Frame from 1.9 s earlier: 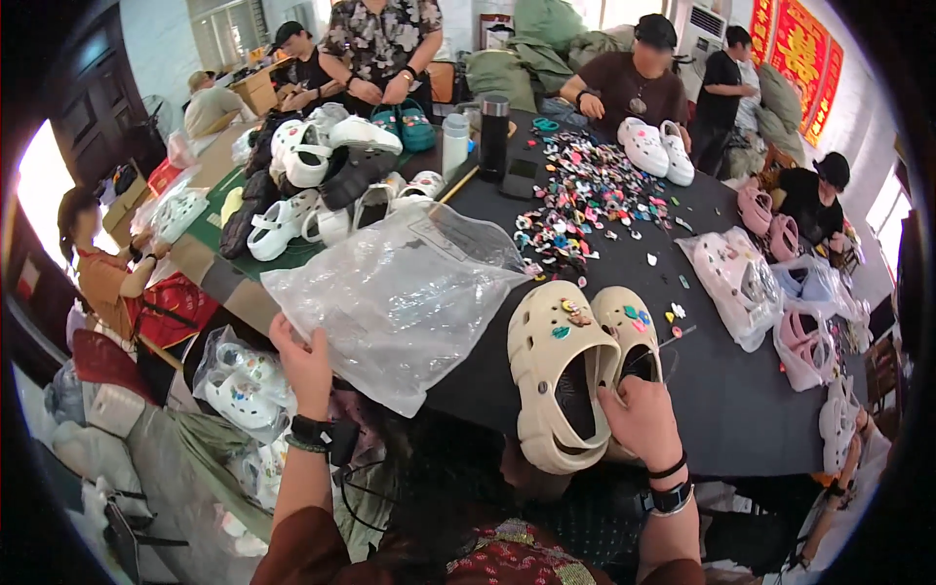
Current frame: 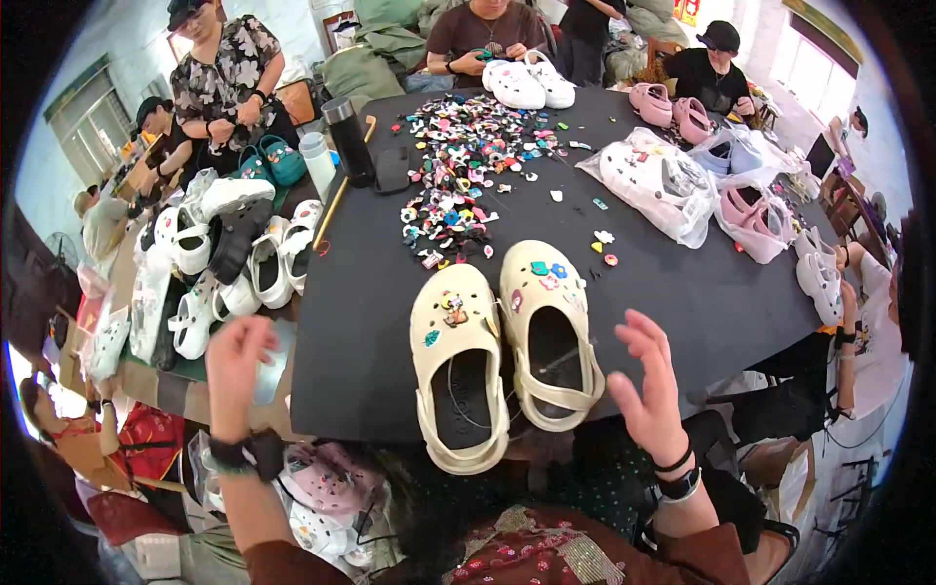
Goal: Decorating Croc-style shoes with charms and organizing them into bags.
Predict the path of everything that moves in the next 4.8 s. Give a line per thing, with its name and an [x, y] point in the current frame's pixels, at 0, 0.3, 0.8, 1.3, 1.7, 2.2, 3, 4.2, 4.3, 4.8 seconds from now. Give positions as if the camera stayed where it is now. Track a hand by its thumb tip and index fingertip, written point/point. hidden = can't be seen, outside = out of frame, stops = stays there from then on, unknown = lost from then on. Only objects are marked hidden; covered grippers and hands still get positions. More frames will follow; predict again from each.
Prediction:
beige clog with bear charm: [458, 366] [455, 364] [408, 323] [416, 303] [418, 304] [416, 305] [415, 305] [414, 307] [414, 307] [412, 298]
beige clog with blue flower charm: [548, 333] [537, 338] [489, 370] [474, 371] [485, 372] [482, 371] [474, 373] [477, 377] [477, 377] [470, 367]
small pink charm: hidden hidden [492, 389] [492, 389] [492, 389] [490, 382] [500, 356] [590, 247] hidden hidden
left hand: [254, 324]/[260, 325] [431, 405]/[425, 383] [452, 375]/[418, 346] [430, 353]/[419, 334] [437, 346]/[419, 332] [438, 350]/[420, 335] [442, 348]/[418, 334] [437, 356]/[421, 335] [436, 357]/[420, 332] [438, 336]/[413, 288]
right hand: [603, 388]/[615, 337] [549, 423]/[585, 356] [501, 512]/[484, 442] [477, 488]/[470, 465] [498, 420]/[510, 380] [489, 399]/[496, 370] [505, 375]/[508, 371] [584, 254]/[590, 239] [583, 257]/[590, 232] [503, 304]/[513, 292]

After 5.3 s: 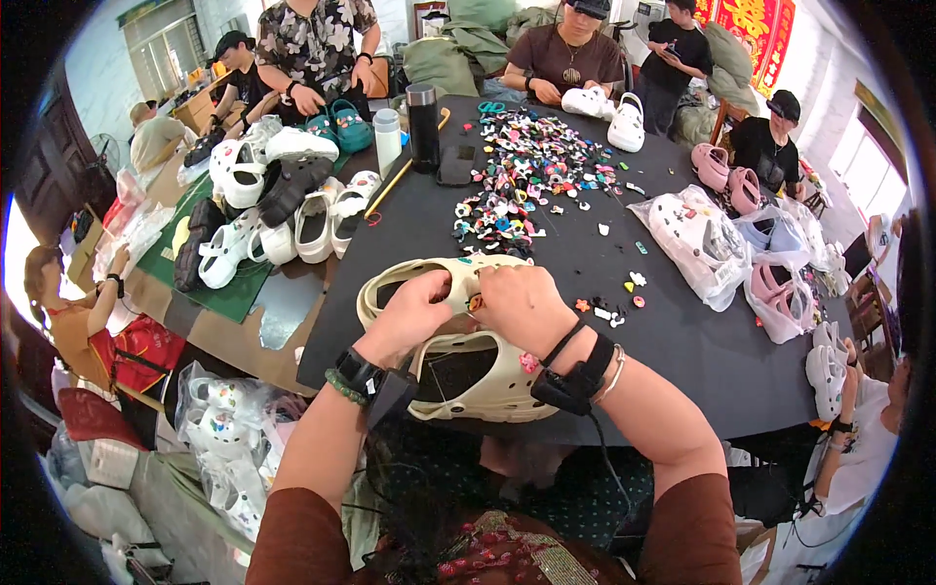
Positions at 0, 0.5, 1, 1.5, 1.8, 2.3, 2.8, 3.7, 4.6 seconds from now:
beige clog with bear charm: [446, 285] [446, 286] [447, 285] [446, 288] [443, 290] [449, 293] [458, 298] [437, 298] [266, 132]
beige clog with blue flower charm: [486, 376] [486, 376] [486, 376] [486, 376] [486, 376] [493, 375] [493, 377] [476, 381] [297, 137]
round yellow-orange charm: [475, 303] [472, 300] [473, 300] [482, 296] [485, 292] [598, 261] stops
left hand: [453, 314]/[470, 288] [449, 304]/[462, 283] [447, 308]/[461, 280] [445, 310]/[456, 285] [449, 311]/[458, 285] [457, 327]/[462, 299] [462, 344]/[465, 310] [418, 342]/[409, 330] [261, 144]/[245, 139]
right hand: [473, 313]/[491, 295] [470, 311]/[491, 303] [482, 303]/[491, 304] [484, 304]/[497, 307] [489, 292]/[500, 304] [598, 261]/[599, 279] [624, 327]/[626, 312] [613, 372]/[613, 365] [610, 383]/[612, 373]

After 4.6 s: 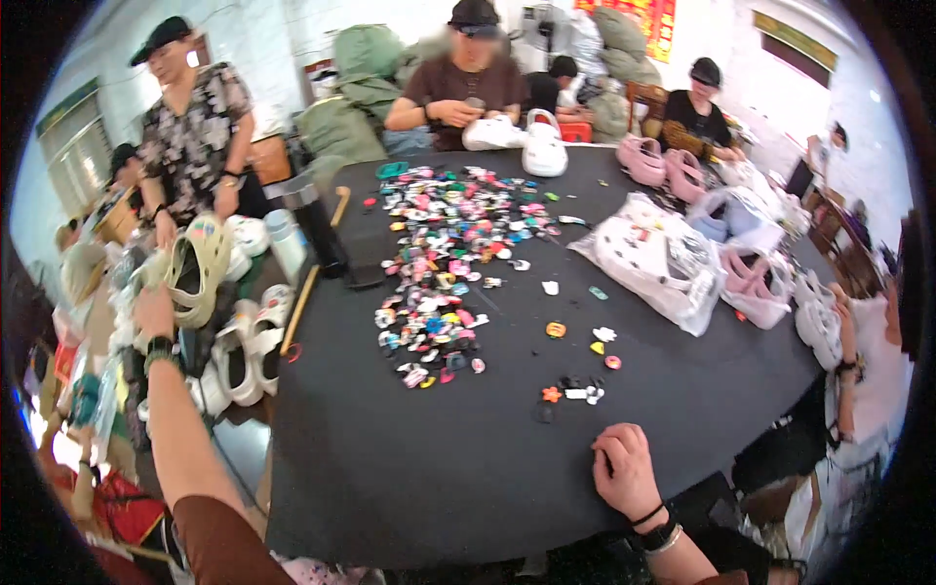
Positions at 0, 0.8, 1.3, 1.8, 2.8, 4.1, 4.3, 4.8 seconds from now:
beige clog with bear charm: [164, 275] [226, 272] stops
beige clog with blue flower charm: [197, 271] [161, 312] stops
bagged pair of white clogs: [655, 260] [655, 260] [655, 260] [655, 260] [677, 324] [731, 342] [787, 334] [790, 287]
left hand: [166, 284]/[150, 281] [385, 471]/[366, 437] [448, 474]/[426, 447] [448, 475]/[430, 448] stops
right hand: [601, 456]/[601, 449] [586, 448]/[587, 440] [666, 332]/[671, 310] [670, 333]/[678, 310] [687, 349]/[693, 327] [651, 361]/[671, 337] [682, 342]/[698, 319] [715, 305]/[732, 282]

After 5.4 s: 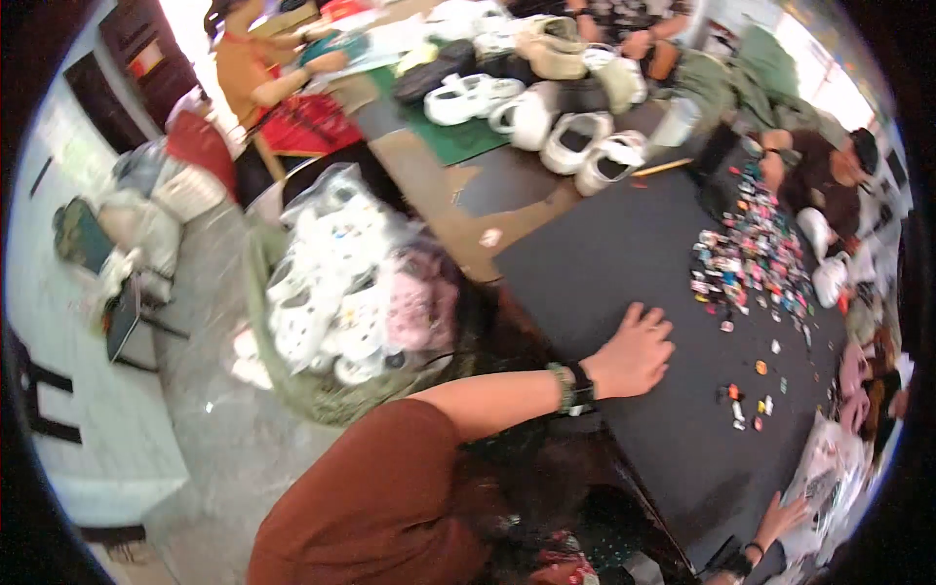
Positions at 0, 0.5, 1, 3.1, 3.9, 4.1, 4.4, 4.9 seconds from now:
pink clog with teal charm: [431, 300] [431, 300] [431, 300] [601, 373] [591, 392] [605, 405] stops
pink clog with heart charm: [405, 300] [405, 300] [352, 302] [578, 235] [644, 324] [660, 338] stops
clear plastic bag with barcode: [420, 292] [420, 292] [366, 299] [632, 288] [644, 378] [640, 383] [640, 381] [638, 374]
left hand: [658, 368]/[662, 350] [479, 301]/[483, 286] [405, 334]/[396, 335] [469, 216]/[511, 228] [607, 258]/[604, 262] [609, 262]/[604, 268] stops
right hand: [782, 497]/[802, 493] [731, 461]/[749, 455] [720, 470]/[730, 468] [705, 460]/[718, 458] [695, 452]/[705, 445] [691, 440]/[710, 417] [697, 418]/[713, 388] [669, 411]/[688, 387]

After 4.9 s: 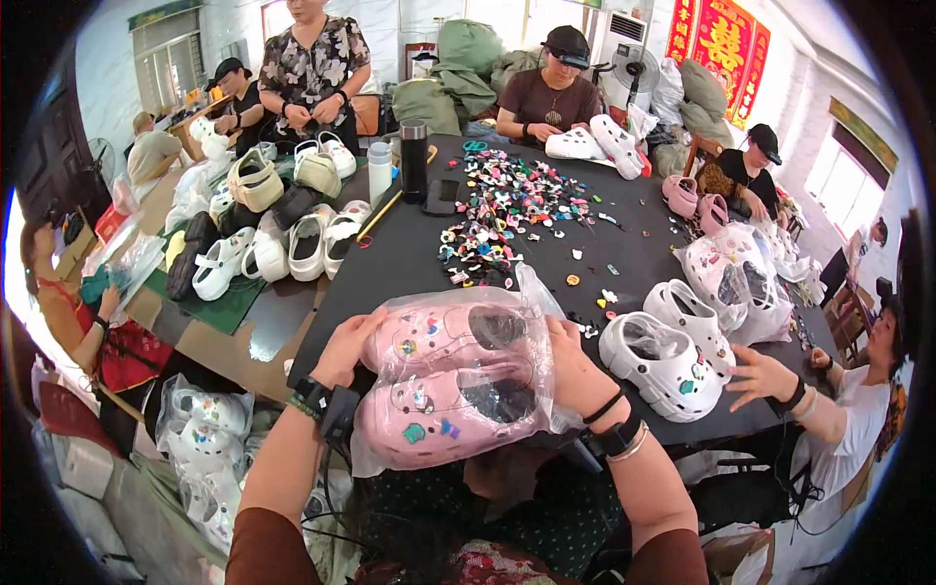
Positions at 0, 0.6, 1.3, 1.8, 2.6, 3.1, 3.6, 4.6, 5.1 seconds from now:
pink clog with teal charm: [450, 415] [469, 422] [507, 391] [492, 365] [452, 360] [452, 360] [452, 360] [425, 321] [412, 287]
pink clog with heart charm: [450, 333] [465, 338] [523, 297] [539, 311] [536, 349] [536, 349] [536, 349] [505, 356] [421, 351]
clear plastic bag with barcode: [465, 373] [457, 378] [371, 357] [317, 371] [341, 366] [264, 356] [189, 153] [194, 267] [194, 267]
left hand: [377, 312]/[382, 323] [371, 351]/[385, 355] [254, 329]/[259, 329] [198, 376]/[193, 372] [325, 405]/[327, 380] [227, 391]/[225, 373] [133, 191]/[127, 188] [442, 407]/[455, 397] [341, 349]/[372, 326]
right hand: [510, 378]/[509, 348] [532, 374]/[530, 363] [605, 354]/[601, 342] [561, 368]/[574, 366] [531, 354]/[538, 362] [599, 371]/[599, 379] [587, 377]/[589, 382] [523, 406]/[525, 391] [393, 461]/[378, 428]

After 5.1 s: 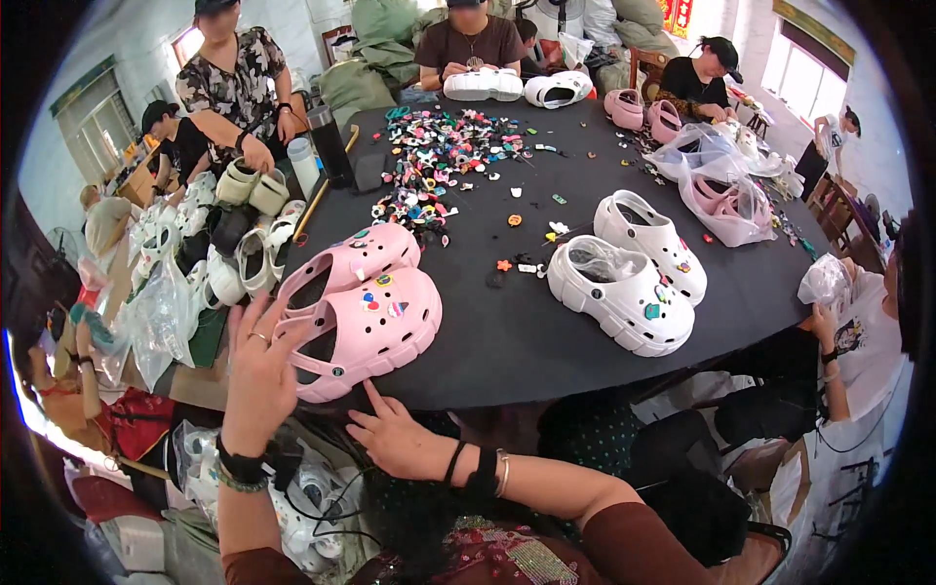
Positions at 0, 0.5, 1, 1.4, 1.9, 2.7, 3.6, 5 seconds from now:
small black charm: hidden hidden hidden hidden [477, 254] [464, 247] [401, 301] [417, 323]
left hand: [282, 354]/[303, 324] [362, 305]/[356, 318] [380, 299]/[382, 297] [380, 303]/[384, 292] [367, 288]/[384, 286] [376, 302]/[385, 293] [382, 313]/[393, 297] [395, 342]/[396, 311]
right hand: [375, 450]/[351, 420] [486, 326]/[481, 310] [483, 249]/[485, 233] [456, 232]/[456, 224] [472, 261]/[482, 244] [470, 248]/[460, 249] [411, 303]/[405, 291] [423, 320]/[395, 284]

